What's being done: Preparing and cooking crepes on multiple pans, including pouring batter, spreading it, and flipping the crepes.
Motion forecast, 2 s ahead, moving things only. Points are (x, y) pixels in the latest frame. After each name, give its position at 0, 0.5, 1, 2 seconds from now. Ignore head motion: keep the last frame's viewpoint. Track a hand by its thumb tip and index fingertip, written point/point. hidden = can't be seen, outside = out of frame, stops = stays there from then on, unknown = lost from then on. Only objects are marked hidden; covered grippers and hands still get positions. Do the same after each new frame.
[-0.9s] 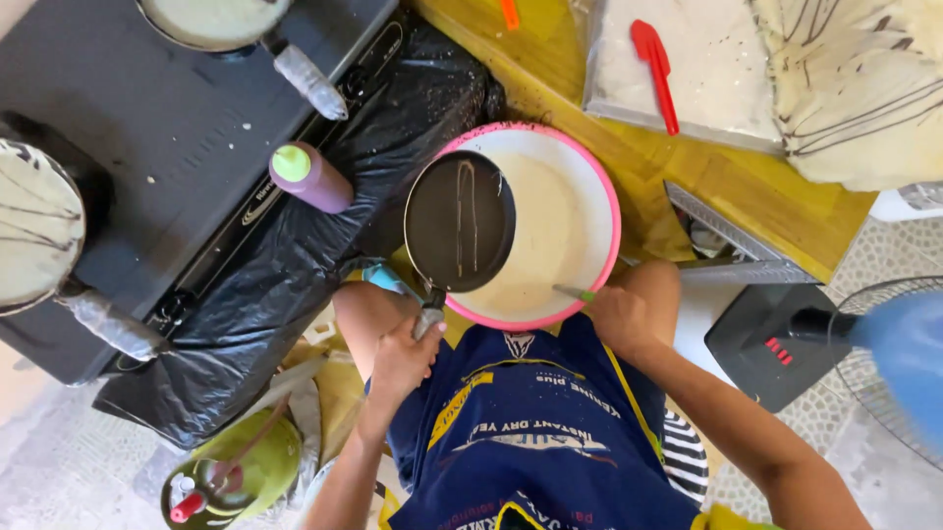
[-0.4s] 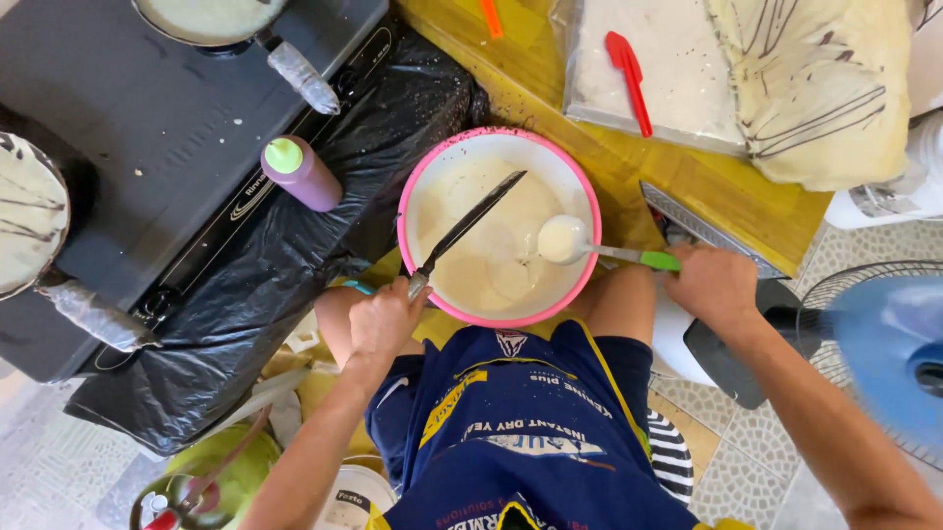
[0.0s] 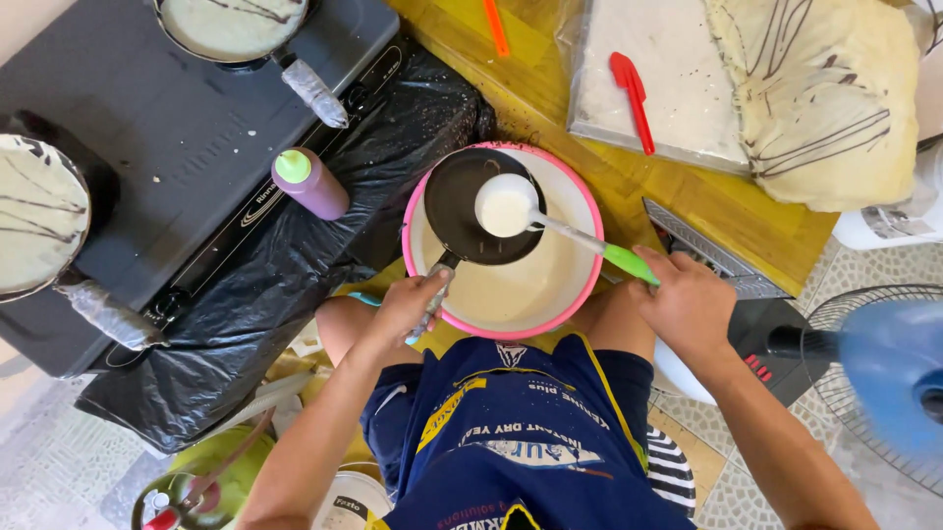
small black crepe pan with wrapped handle: (482, 208) (454, 190) (519, 180) (503, 210)
metal ladle with green handle: (560, 228) (542, 178) (554, 207) (613, 213)
left hand: (447, 271)/(445, 294) (432, 278)/(449, 299) (491, 248)/(497, 273) (473, 300)/(459, 308)
right hand: (643, 281)/(641, 252) (626, 245)/(618, 217) (626, 270)/(624, 239) (657, 284)/(667, 262)

